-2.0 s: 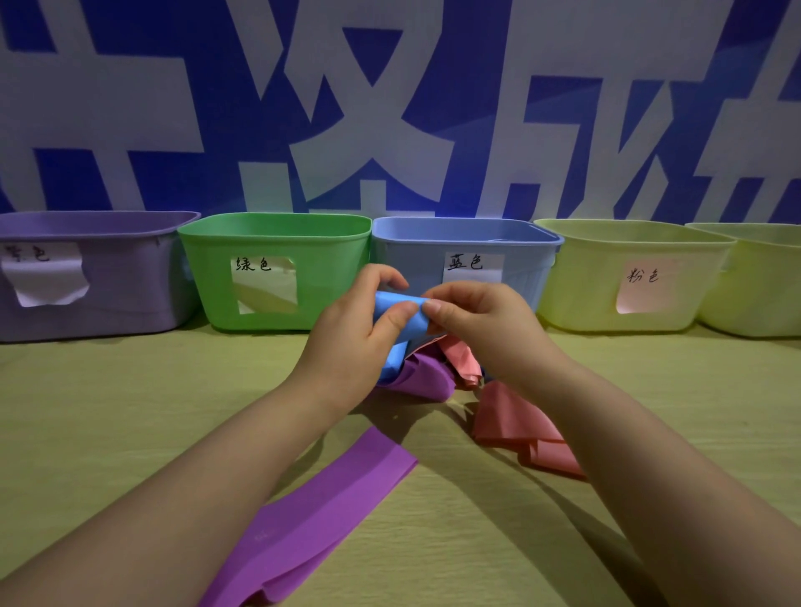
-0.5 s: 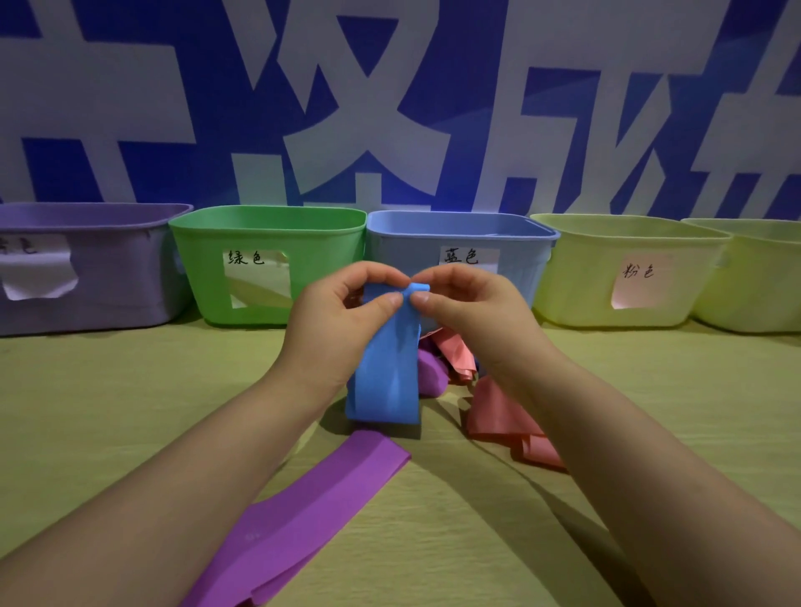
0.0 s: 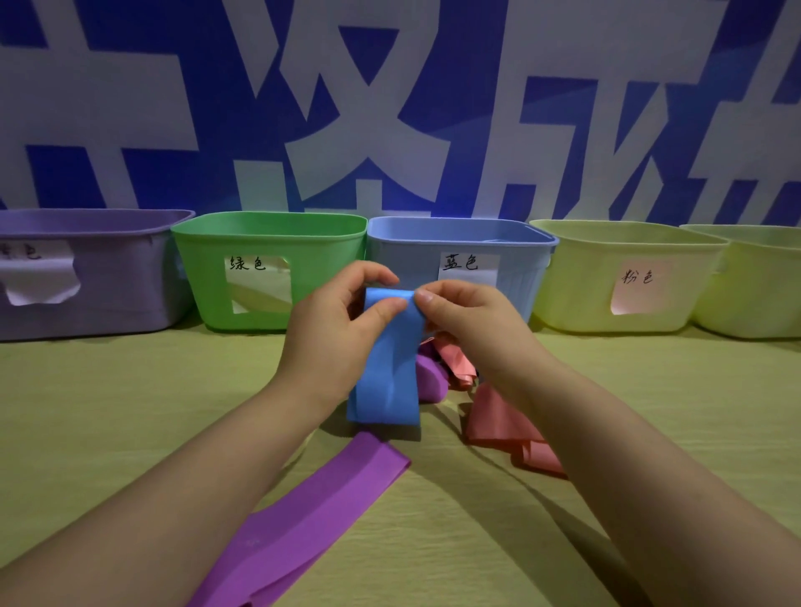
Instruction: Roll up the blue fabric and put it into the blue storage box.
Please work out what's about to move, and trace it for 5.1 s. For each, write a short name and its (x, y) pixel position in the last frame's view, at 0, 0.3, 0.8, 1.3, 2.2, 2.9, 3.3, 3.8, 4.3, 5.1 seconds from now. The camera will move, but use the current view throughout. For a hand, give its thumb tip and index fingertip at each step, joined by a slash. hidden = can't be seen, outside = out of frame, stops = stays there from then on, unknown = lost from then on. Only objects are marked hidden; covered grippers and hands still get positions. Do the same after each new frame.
blue fabric band: (389, 353) (391, 352) (392, 348) (393, 338) (394, 326) (387, 331) (393, 328) (385, 339) (377, 350) (383, 347)
left hand: (402, 298)/(405, 290) (401, 292)/(394, 295) (405, 294)/(402, 288) (412, 301)/(400, 289) (401, 286)/(391, 296) (408, 282)/(376, 300) (396, 265)/(387, 289) (412, 280)/(385, 287) (396, 266)/(368, 273) (397, 282)/(365, 272)
right hand: (408, 294)/(400, 309) (397, 305)/(403, 292) (411, 283)/(404, 314) (408, 287)/(404, 316) (407, 281)/(406, 277) (407, 275)/(397, 287) (401, 297)/(401, 294) (408, 273)/(400, 296) (389, 310)/(377, 285) (384, 301)/(371, 272)

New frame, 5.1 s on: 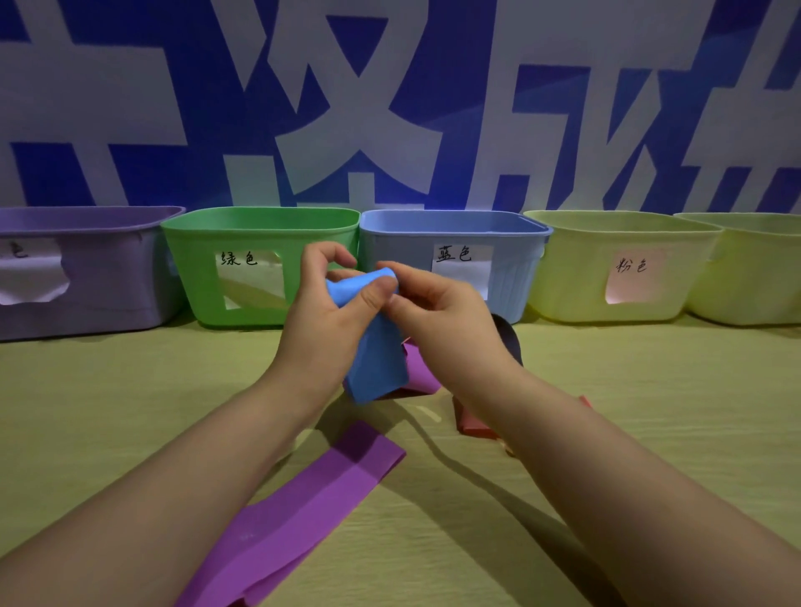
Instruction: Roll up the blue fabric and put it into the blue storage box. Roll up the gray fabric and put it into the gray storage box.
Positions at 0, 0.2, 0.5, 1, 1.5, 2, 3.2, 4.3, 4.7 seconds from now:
blue fabric band: (376, 338) (385, 339) (391, 322) (397, 325) (389, 298) (398, 293) (417, 272) hidden hidden
gray fabric band: (506, 338) (506, 338) (506, 338) (506, 338) (506, 338) (506, 338) (506, 338) (506, 338) (472, 307)
left hand: (388, 272)/(356, 263) (403, 281)/(368, 268) (408, 301)/(392, 267) (397, 280)/(391, 284) (412, 299)/(390, 294) (415, 299)/(397, 283) (416, 280)/(416, 262) (427, 239)/(425, 245) (446, 310)/(449, 296)
right hand: (375, 292)/(363, 263) (382, 289)/(380, 279) (404, 274)/(400, 302) (395, 289)/(398, 285) (403, 271)/(400, 280) (410, 258)/(406, 304) (416, 284)/(426, 254) (460, 234)/(446, 232) (460, 313)/(448, 295)

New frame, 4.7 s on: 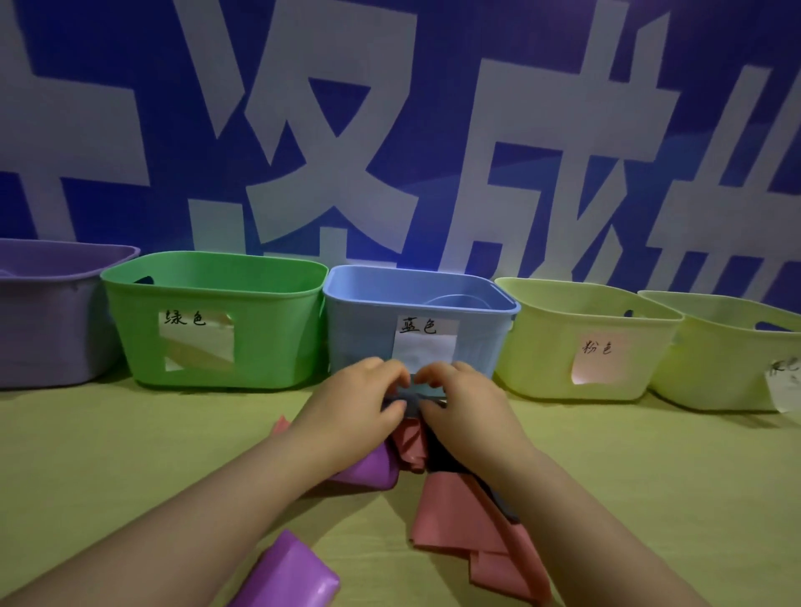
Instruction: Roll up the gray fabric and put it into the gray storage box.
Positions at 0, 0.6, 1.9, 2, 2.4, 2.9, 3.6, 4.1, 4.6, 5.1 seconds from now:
gray fabric band: (428, 413) (435, 395) (402, 427) (405, 429) (387, 464) (379, 481) (400, 500) (407, 503) (406, 501) (416, 510)
left hand: (407, 392)/(411, 375) (378, 391)/(376, 365) (395, 390)/(397, 362) (384, 399)/(389, 383) (374, 414)/(376, 410) (383, 416)/(383, 407) (401, 445)/(396, 428) (405, 452)/(396, 439) (418, 452)/(406, 439) (411, 458)/(405, 444)
right hand: (422, 395)/(411, 372) (451, 371)/(433, 360) (395, 409)/(404, 405) (399, 416)/(405, 409) (392, 421)/(391, 391) (392, 417)/(388, 398) (398, 441)/(397, 439) (400, 441)/(397, 453) (402, 450)/(404, 438) (403, 442)/(405, 451)

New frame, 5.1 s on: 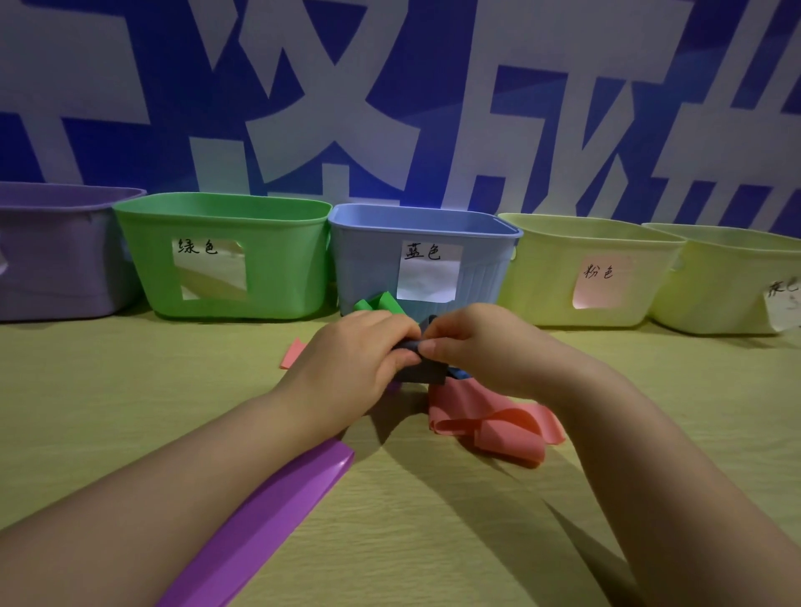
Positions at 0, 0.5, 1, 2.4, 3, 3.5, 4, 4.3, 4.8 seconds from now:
gray fabric band: (423, 363) (420, 347) (413, 337) (411, 328) (409, 338) (393, 322) (405, 337) (396, 342) (404, 345)
left hand: (418, 352)/(412, 348) (419, 335)/(417, 327) (401, 325)/(408, 311) (399, 312)/(391, 300) (420, 321)/(388, 307) (414, 308)/(393, 268) (437, 344)/(409, 306) (417, 301)/(378, 294) (429, 335)/(399, 297)
right hand: (410, 341)/(413, 354) (411, 337)/(414, 337) (407, 331)/(410, 308) (400, 315)/(408, 281) (412, 285)/(405, 296) (405, 287)/(396, 306) (414, 275)/(424, 337) (396, 289)/(393, 283) (412, 281)/(403, 321)

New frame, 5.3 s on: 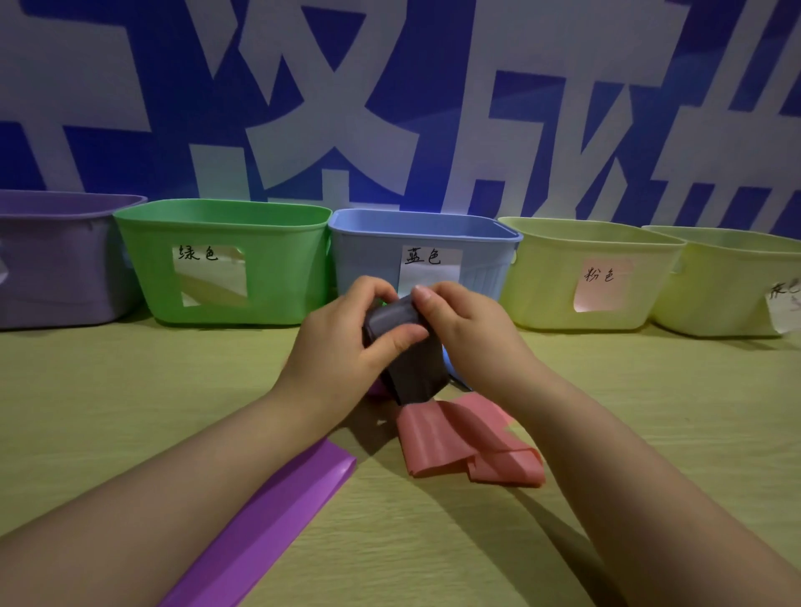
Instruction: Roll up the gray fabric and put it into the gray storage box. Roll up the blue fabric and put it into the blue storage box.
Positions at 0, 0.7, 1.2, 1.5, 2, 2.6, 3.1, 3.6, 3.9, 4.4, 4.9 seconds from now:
gray fabric band: (408, 348) (403, 337) (400, 329) (393, 305) (462, 243) (796, 230) (788, 225) hidden hidden hidden hidden
blue fabric band: (449, 364) (449, 364) (449, 364) (449, 364) (449, 364) (449, 364) (449, 364) (449, 364) (449, 364) (449, 364) (453, 341)
left hand: (423, 323)/(398, 306) (403, 308)/(391, 312) (426, 335)/(405, 318) (395, 297)/(397, 299) (477, 262)/(463, 246) outside (797, 231)/(775, 212) (777, 231)/(751, 224) (748, 195)/(740, 206) (647, 220)/(640, 234) (412, 307)/(424, 298)
right hand: (407, 284)/(409, 312) (401, 296)/(392, 281) (405, 279)/(421, 324) (403, 288)/(395, 270) (479, 232)/(480, 188) outside outside (799, 222)/(770, 228) (782, 199)/(753, 209) (661, 227)/(625, 221) (442, 323)/(424, 307)

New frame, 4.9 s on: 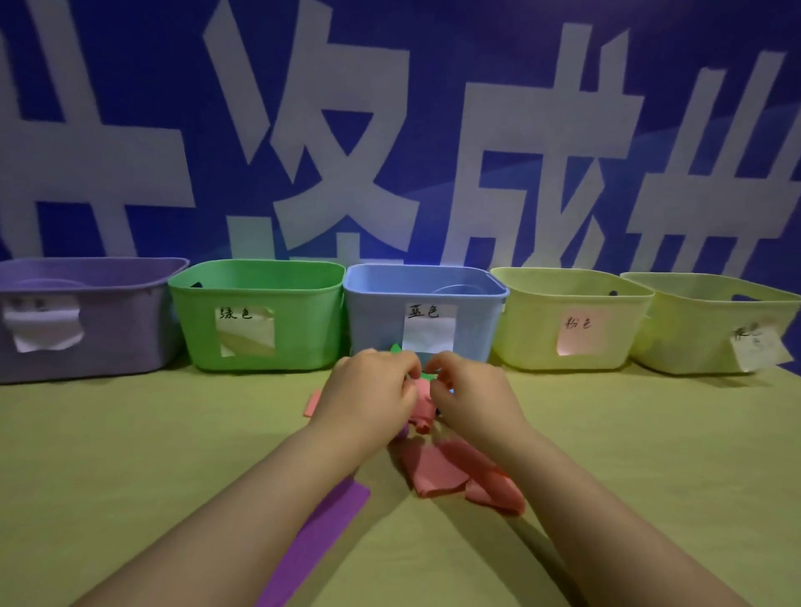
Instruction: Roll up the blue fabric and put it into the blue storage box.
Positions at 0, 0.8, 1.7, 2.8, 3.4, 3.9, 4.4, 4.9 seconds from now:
blue fabric band: (450, 395) (450, 374) (415, 396) (434, 351) (427, 395) (432, 410) (436, 416) (438, 424)
left hand: (412, 365)/(422, 356) (420, 375)/(425, 361) (420, 371)/(411, 376) (420, 367)/(409, 358) (418, 376)/(415, 339) (424, 381)/(419, 373) (433, 385)/(419, 385) (434, 388)/(420, 391)
right hand: (439, 374)/(423, 360) (455, 370)/(455, 349) (422, 364)/(420, 350) (475, 334)/(472, 329) (422, 376)/(419, 346) (415, 379)/(421, 371) (426, 381)/(426, 379) (429, 386)/(425, 379)

